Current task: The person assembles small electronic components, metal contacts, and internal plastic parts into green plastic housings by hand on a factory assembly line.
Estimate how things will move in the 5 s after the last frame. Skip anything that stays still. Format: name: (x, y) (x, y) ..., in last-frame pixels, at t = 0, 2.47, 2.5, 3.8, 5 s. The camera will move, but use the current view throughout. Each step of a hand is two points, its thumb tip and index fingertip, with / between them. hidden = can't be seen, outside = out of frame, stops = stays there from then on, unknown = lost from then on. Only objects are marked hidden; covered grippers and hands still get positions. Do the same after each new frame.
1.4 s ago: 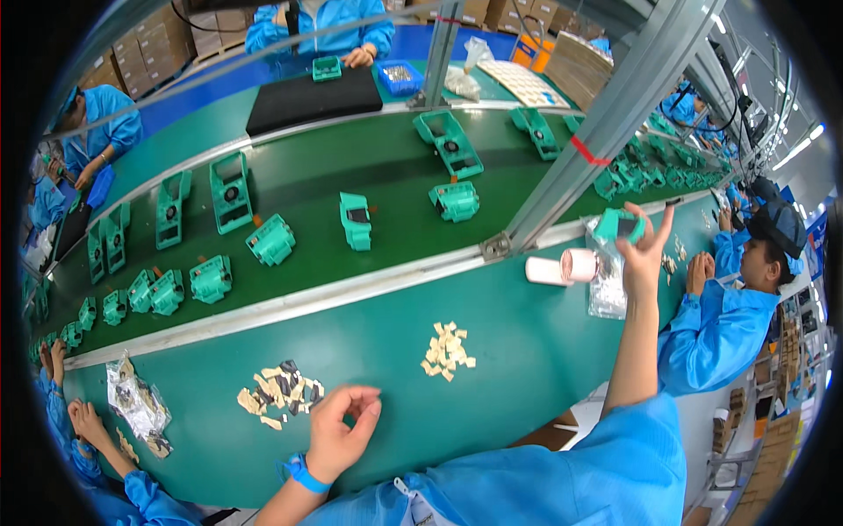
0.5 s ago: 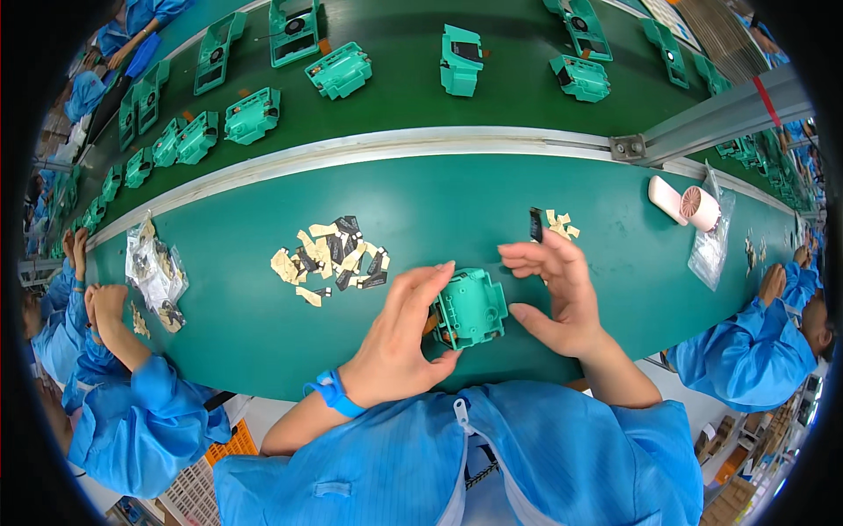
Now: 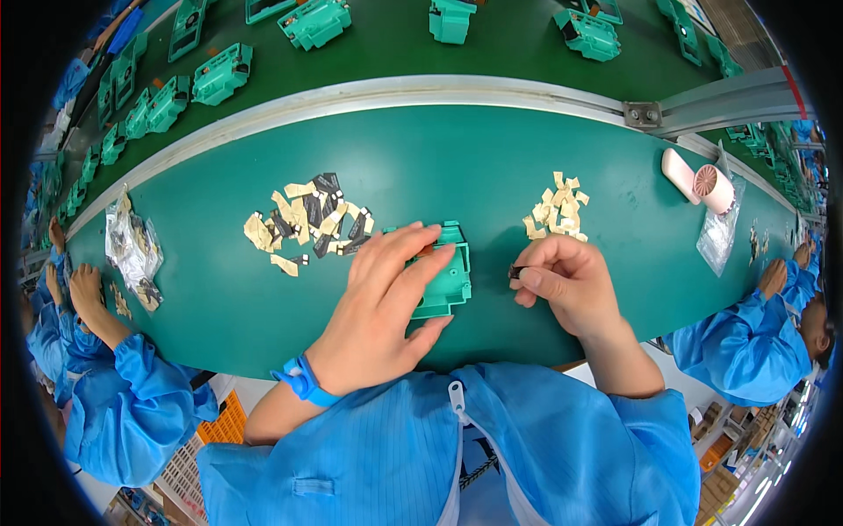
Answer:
green plastic housing: (444, 272) (441, 274) (441, 274) (407, 261) (397, 275)
black flexible antenna strip: (516, 272) (471, 303) (471, 303) hidden (442, 318)
left hand: (431, 320)/(451, 251) (448, 331)/(455, 259) (448, 331)/(455, 259) (411, 315)/(438, 312) (390, 335)/(353, 304)
right hand: (524, 271)/(525, 263) (472, 310)/(492, 300) (471, 310)/(492, 299) (466, 291)/(478, 282) (460, 312)/(473, 314)

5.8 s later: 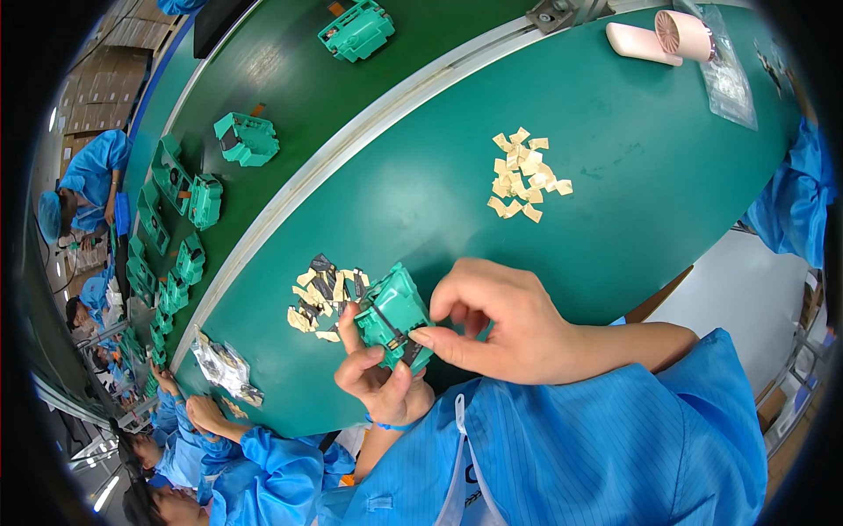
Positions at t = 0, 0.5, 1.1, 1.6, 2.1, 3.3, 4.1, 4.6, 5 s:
green plastic housing: (394, 313) (410, 310) (427, 336) (433, 342) (437, 336) (453, 368) (436, 346) stops
black flexible antenna strip: (411, 351) (428, 334) (454, 352) hidden hidden hidden hidden hidden hidden
left hand: (415, 360)/(382, 360) (429, 351)/(416, 361) (459, 382)/(445, 372) (453, 388)/(458, 381) (461, 383)/(467, 376) (481, 416)/(460, 374) (460, 377)/(436, 362) stops
right hand: (429, 332)/(447, 320) (435, 332)/(431, 282) (462, 349)/(428, 306) (477, 354)/(446, 309) (482, 349)/(450, 302) (484, 386)/(478, 375) (467, 366)/(462, 365) stops

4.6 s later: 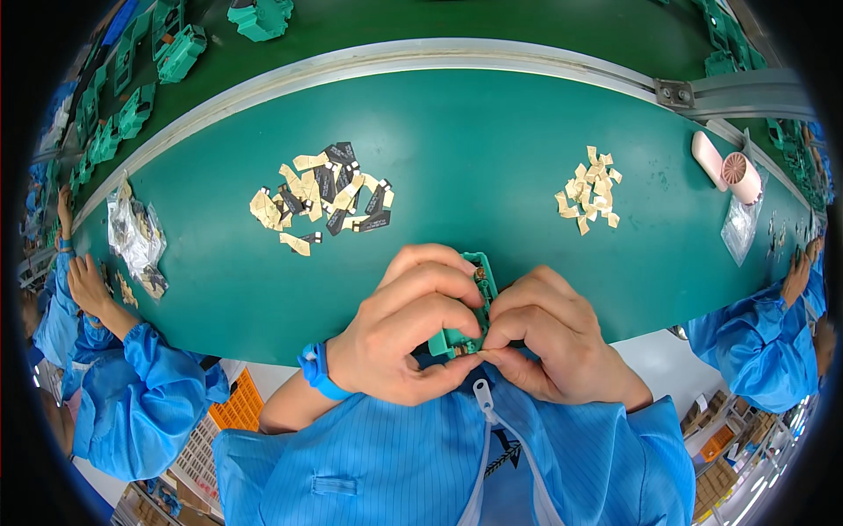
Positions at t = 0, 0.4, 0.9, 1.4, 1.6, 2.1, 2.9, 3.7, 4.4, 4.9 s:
green plastic housing: (466, 309) (466, 305) (458, 306) (455, 305) (454, 306) (450, 308) (468, 298) (448, 287) (435, 278) (458, 274)
left hand: (470, 349)/(473, 329) (472, 354)/(469, 335) (478, 364)/(467, 333) (477, 377)/(472, 327) (481, 367)/(473, 323) (482, 346)/(469, 318) (480, 350)/(464, 323) (454, 351)/(456, 356) (435, 316)/(426, 305) (457, 311)/(445, 296)
right hand: (487, 345)/(500, 340) (487, 342)/(497, 335) (484, 340)/(497, 333) (487, 337)/(500, 327) (487, 333)/(499, 325) (487, 335)/(495, 329) (494, 355)/(493, 333) (491, 349)/(479, 333) (497, 321)/(506, 314) (481, 319)/(500, 298)

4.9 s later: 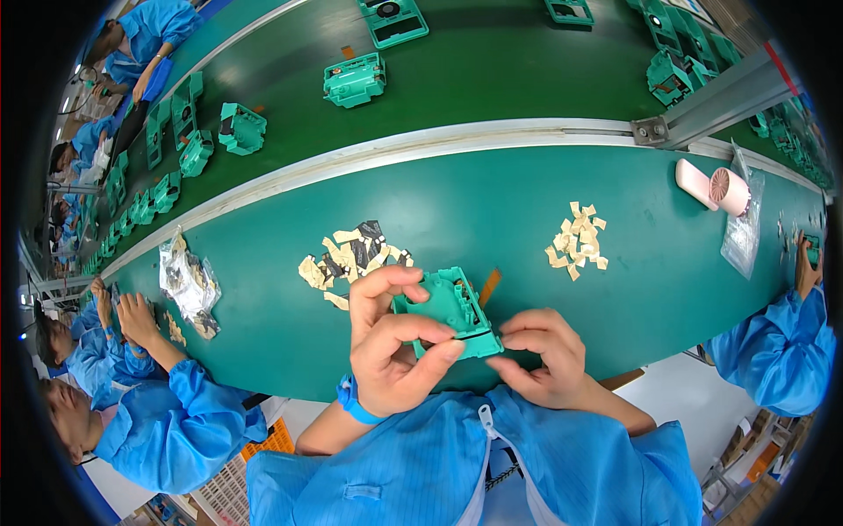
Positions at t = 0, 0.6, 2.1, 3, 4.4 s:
green plastic housing: (450, 313) (468, 319) (439, 82) stops
black flexible antenna strip: hidden hidden hidden (478, 252) (513, 278)
left hand: (459, 346)/(449, 334) (499, 369)/(466, 327) (399, 268)/(388, 268) (474, 267)/(480, 259) (503, 287)/(510, 285)
right hand: (489, 359)/(500, 338) (484, 340)/(497, 303) (460, 236)/(452, 199) (491, 271)/(494, 238) (528, 285)/(524, 267)

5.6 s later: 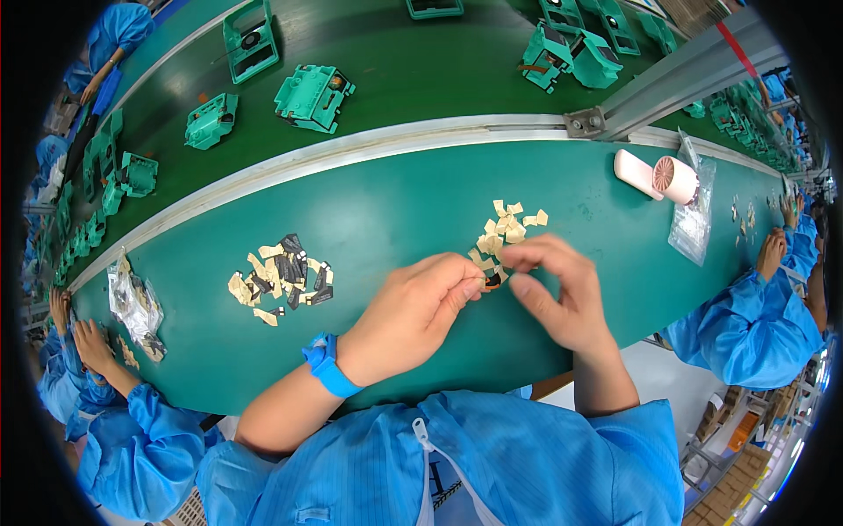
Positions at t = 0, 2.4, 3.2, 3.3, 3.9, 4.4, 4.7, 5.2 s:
green plastic housing: hidden hidden (517, 29) (517, 29) (505, 42) (416, 299) (421, 286) (433, 303)
black flexible antenna strip: (491, 281) (451, 236) hidden hidden hidden hidden (499, 286) (496, 289)
left hand: (477, 286)/(476, 284) (427, 230)/(431, 232) (402, 267)/(402, 245) (401, 265)/(402, 246) (389, 232)/(387, 205) (393, 306)/(429, 256) (398, 299)/(438, 259) (450, 345)/(437, 294)
right hand: (510, 283)/(510, 257) (460, 263)/(474, 245) (490, 57)/(547, 7) (503, 46)/outside (510, 60)/outside (444, 385)/(452, 317) (507, 287)/(512, 285) (497, 293)/(512, 287)

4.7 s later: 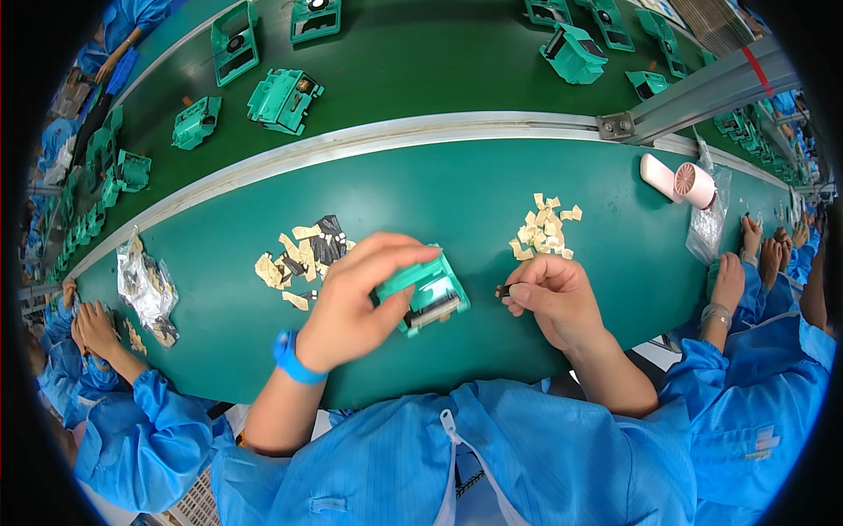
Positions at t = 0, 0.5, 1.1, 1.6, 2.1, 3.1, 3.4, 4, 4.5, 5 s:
green plastic housing: (424, 289) (437, 307) (440, 294) (445, 289) (446, 290) (450, 286) (451, 285) (452, 286) (445, 285) (445, 285)
black flexible antenna strip: (504, 291) (501, 294) (502, 314) (513, 314) (501, 314) (500, 305) stops
left hand: (400, 301)/(442, 262) (453, 350)/(441, 298) (449, 337)/(476, 314) (455, 341)/(476, 308) (457, 341)/(457, 319) (463, 340)/(464, 317) (463, 338)/(466, 315) (462, 331)/(473, 319) (458, 340)/(467, 320) (453, 339)/(466, 320)
right hand: (513, 292)/(518, 290) (502, 298)/(518, 292) (501, 314)/(521, 308) (518, 312)/(537, 306) (495, 323)/(515, 315) (491, 315)/(512, 308) (488, 312)/(512, 309) (490, 313)/(511, 311) (490, 312)/(509, 307) (491, 318)/(511, 306)

